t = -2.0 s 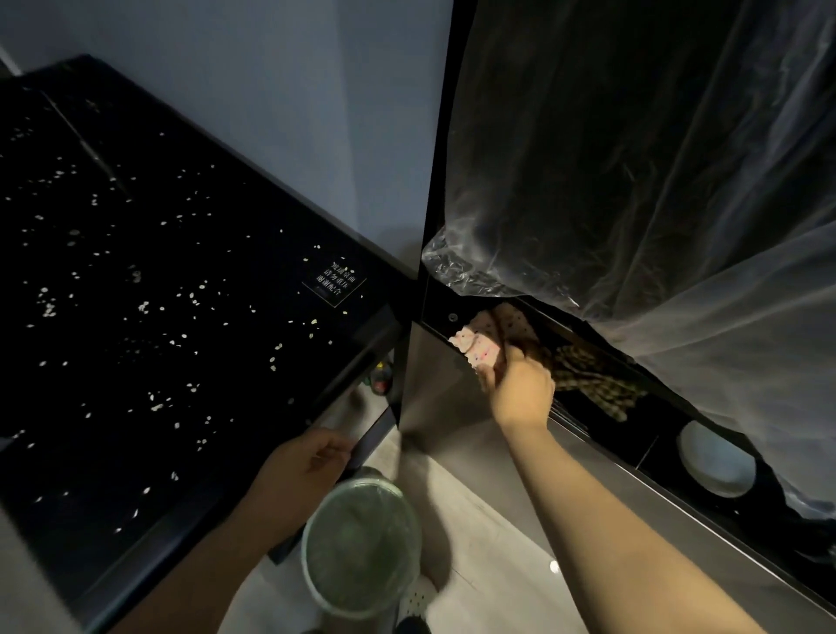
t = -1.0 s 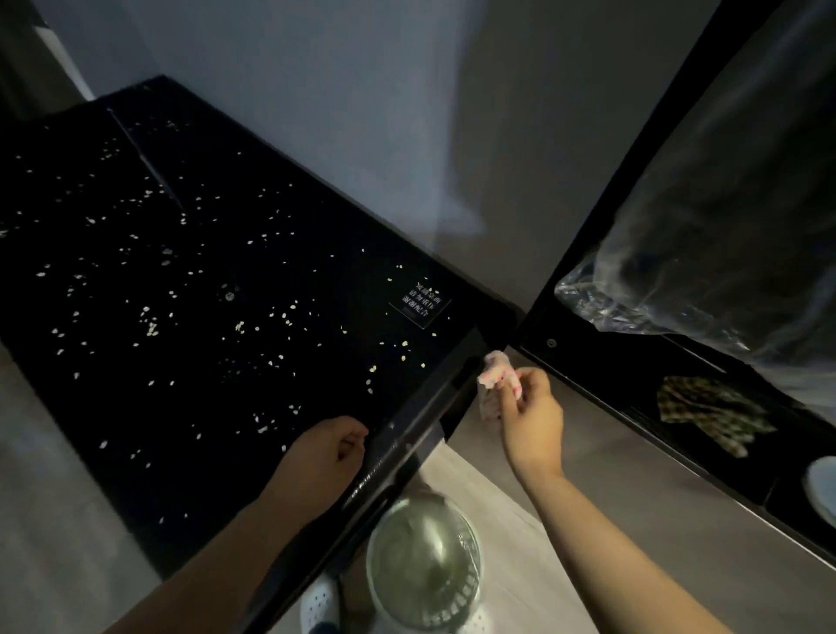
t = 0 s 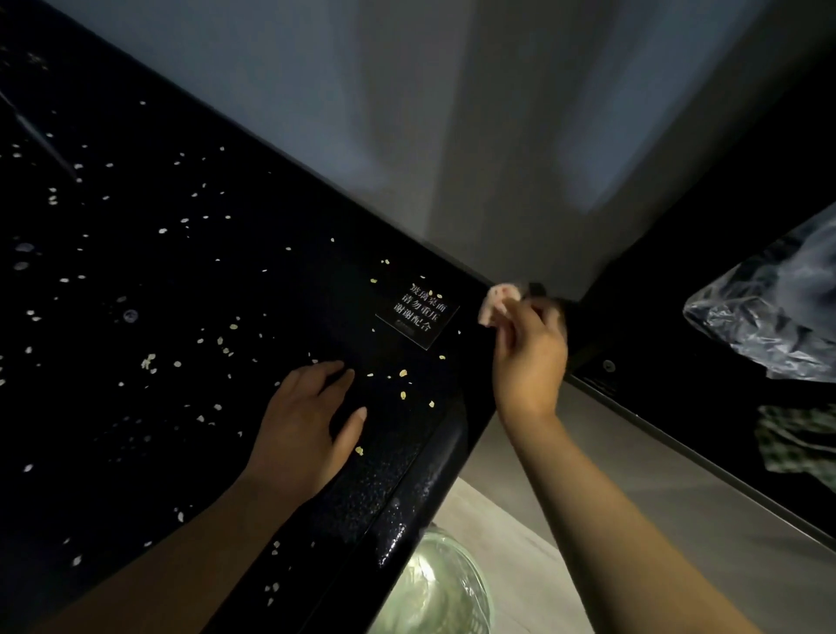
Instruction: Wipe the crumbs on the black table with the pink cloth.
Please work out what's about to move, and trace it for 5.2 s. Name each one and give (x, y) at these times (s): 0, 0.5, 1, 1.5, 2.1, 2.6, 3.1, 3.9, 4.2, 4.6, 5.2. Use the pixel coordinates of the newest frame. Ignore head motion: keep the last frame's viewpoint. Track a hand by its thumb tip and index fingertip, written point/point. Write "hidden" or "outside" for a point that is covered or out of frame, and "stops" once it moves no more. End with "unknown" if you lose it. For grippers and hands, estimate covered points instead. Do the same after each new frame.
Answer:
pink cloth: (500, 305) (454, 341) (485, 299) (408, 379) (409, 402) (454, 380) (452, 442) (427, 429) (338, 565) (445, 398) (309, 445)
left hand: (360, 410)/(347, 381) (360, 414)/(348, 381) (360, 415)/(349, 379) (356, 416)/(347, 380) (331, 445)/(331, 408) (310, 494)/(302, 453) (303, 498)/(300, 459) (257, 554)/(256, 499) (226, 575)/(227, 516) (224, 567)/(227, 519) (225, 566)/(228, 516)
right hand: (507, 317)/(499, 304) (465, 354)/(459, 352) (495, 307)/(481, 305) (419, 387)/(411, 384) (418, 413)/(413, 401) (461, 390)/(458, 383) (461, 444)/(455, 436) (433, 437)/(430, 428) (347, 583)/(340, 562) (454, 403)/(452, 402) (324, 445)/(316, 438)

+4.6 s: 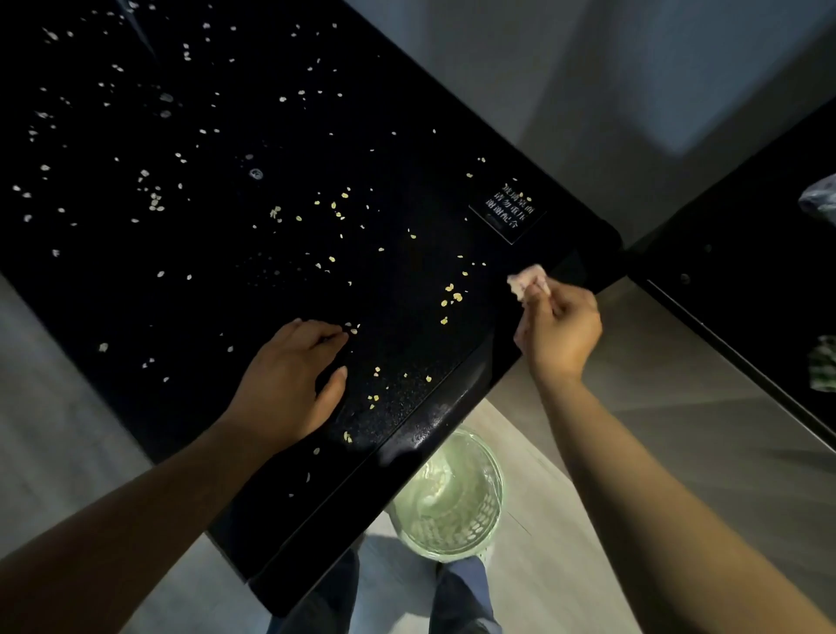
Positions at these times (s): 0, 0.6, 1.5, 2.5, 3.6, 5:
pink cloth: (528, 282) (410, 299) (497, 339) (386, 419) (275, 542) (334, 388)
left hand: (344, 370)/(338, 344) (344, 370)/(338, 343) (343, 381)/(337, 344) (251, 456)/(243, 400) (215, 451)/(225, 402) (205, 435)/(225, 410)
right hand: (535, 288)/(531, 289) (421, 301)/(413, 296) (500, 346)/(496, 337) (387, 431)/(384, 411) (276, 563)/(272, 536) (334, 398)/(334, 384)

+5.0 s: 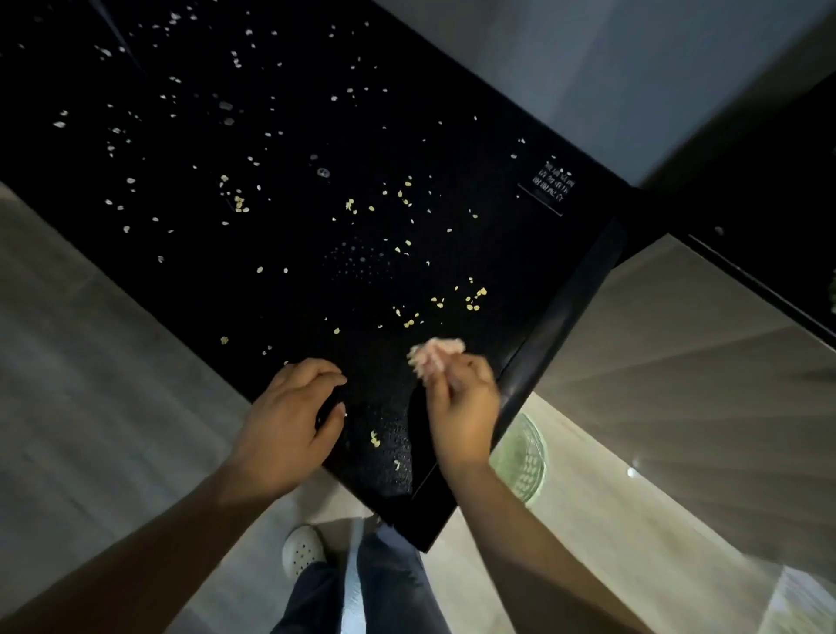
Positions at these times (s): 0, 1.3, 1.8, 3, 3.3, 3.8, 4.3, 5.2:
pink cloth: (435, 356) (438, 293) (493, 267) (572, 141) (568, 110) (531, 119) (523, 121) (490, 163)
left hand: (343, 404)/(342, 385) (356, 287)/(342, 278) (348, 279)/(353, 258) (454, 145)/(448, 150) (450, 144)/(449, 150) (449, 144)/(449, 150) (445, 146)/(448, 151) (434, 159)/(436, 162)
right hand: (437, 364)/(434, 352) (438, 306)/(434, 289) (493, 274)/(497, 260) (574, 140)/(577, 140) (569, 103)/(564, 115) (534, 123)/(534, 120) (523, 128)/(520, 127) (495, 173)/(493, 167)

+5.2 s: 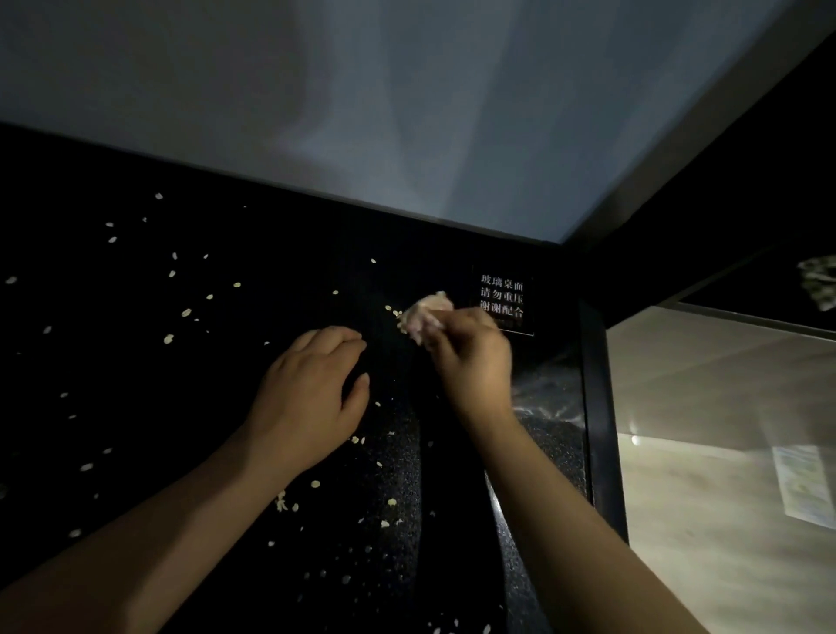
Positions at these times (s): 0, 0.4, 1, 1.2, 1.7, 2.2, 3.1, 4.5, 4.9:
pink cloth: (425, 316) (519, 267) (486, 315) (492, 320) (453, 312) (419, 256) (368, 233) (367, 333) (382, 304)
left hand: (367, 374)/(361, 352) (367, 380)/(359, 358) (369, 384)/(359, 360) (369, 384)/(358, 361) (368, 389)/(359, 363) (304, 391)/(279, 342) (289, 385)/(271, 340) (283, 392)/(267, 349) (269, 441)/(252, 393)
right hand: (438, 328)/(431, 319) (523, 269)/(520, 262) (495, 318)/(482, 314) (491, 334)/(488, 320) (457, 328)/(452, 319) (424, 252)/(417, 249) (370, 238)/(367, 234) (378, 347)/(371, 340) (389, 317)/(385, 306)

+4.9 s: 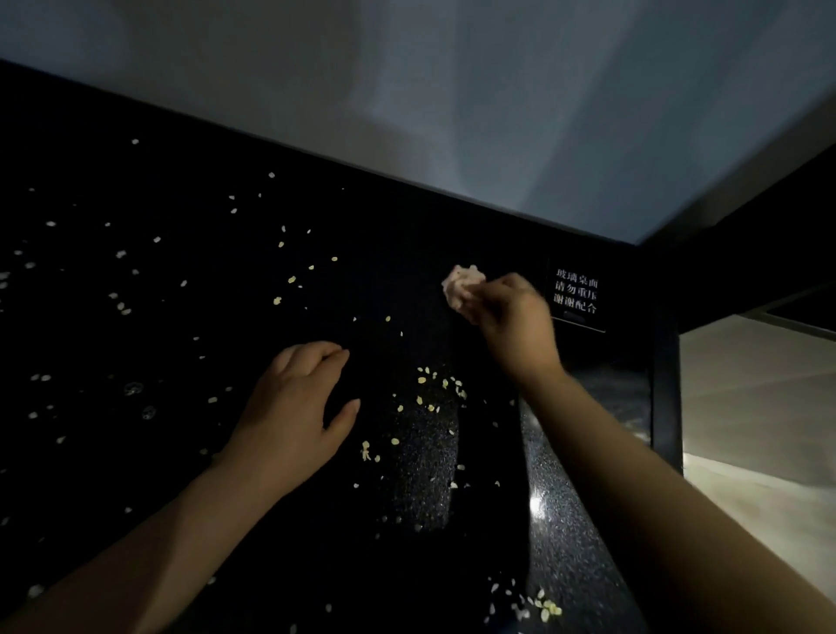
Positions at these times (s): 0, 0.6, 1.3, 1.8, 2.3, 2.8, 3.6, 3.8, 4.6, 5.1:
pink cloth: (462, 288) (527, 342) (504, 397) (564, 513) (472, 529) (606, 623) outside outside outside (453, 545)
left hand: (359, 398)/(345, 355) (352, 407)/(343, 353) (354, 497)/(355, 442) (343, 548)/(338, 472) (346, 544)/(341, 464) outside/(368, 594) outside outside outside/(205, 613) outside/(214, 587)
right hand: (469, 300)/(465, 289) (530, 352)/(528, 341) (504, 423)/(500, 403) (572, 535)/(577, 502) (476, 561)/(469, 533) outside/(601, 626) outside outside outside (449, 565)/(447, 536)

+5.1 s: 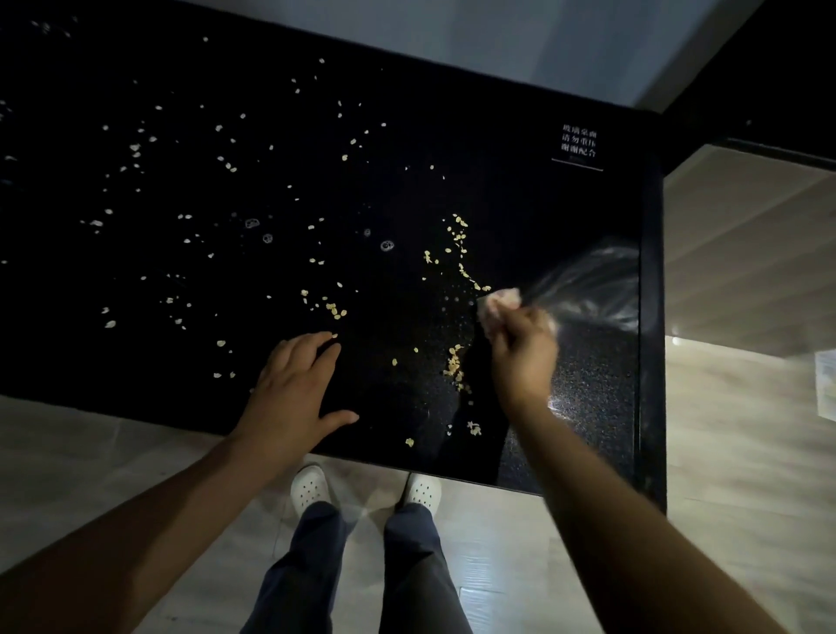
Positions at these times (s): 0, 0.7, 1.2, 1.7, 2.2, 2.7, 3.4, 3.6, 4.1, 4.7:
pink cloth: (498, 309) (459, 279) (532, 359) (487, 363) (401, 347) (465, 311) (422, 255) (426, 248) (429, 165) (400, 131)
left hand: (359, 412)/(338, 338) (356, 416)/(335, 343) (359, 412)/(335, 338) (354, 402)/(338, 335) (306, 385)/(293, 325) (301, 357)/(290, 305) (321, 280)/(303, 246) (319, 279)/(302, 255) (323, 271)/(305, 254) (322, 269)/(305, 253)
right hand: (496, 320)/(492, 306) (464, 299)/(454, 284) (535, 372)/(536, 355) (487, 382)/(491, 363) (399, 362)/(397, 346) (473, 319)/(475, 304) (425, 269)/(414, 255) (436, 251)/(426, 247) (433, 175)/(431, 173) (401, 134)/(398, 134)

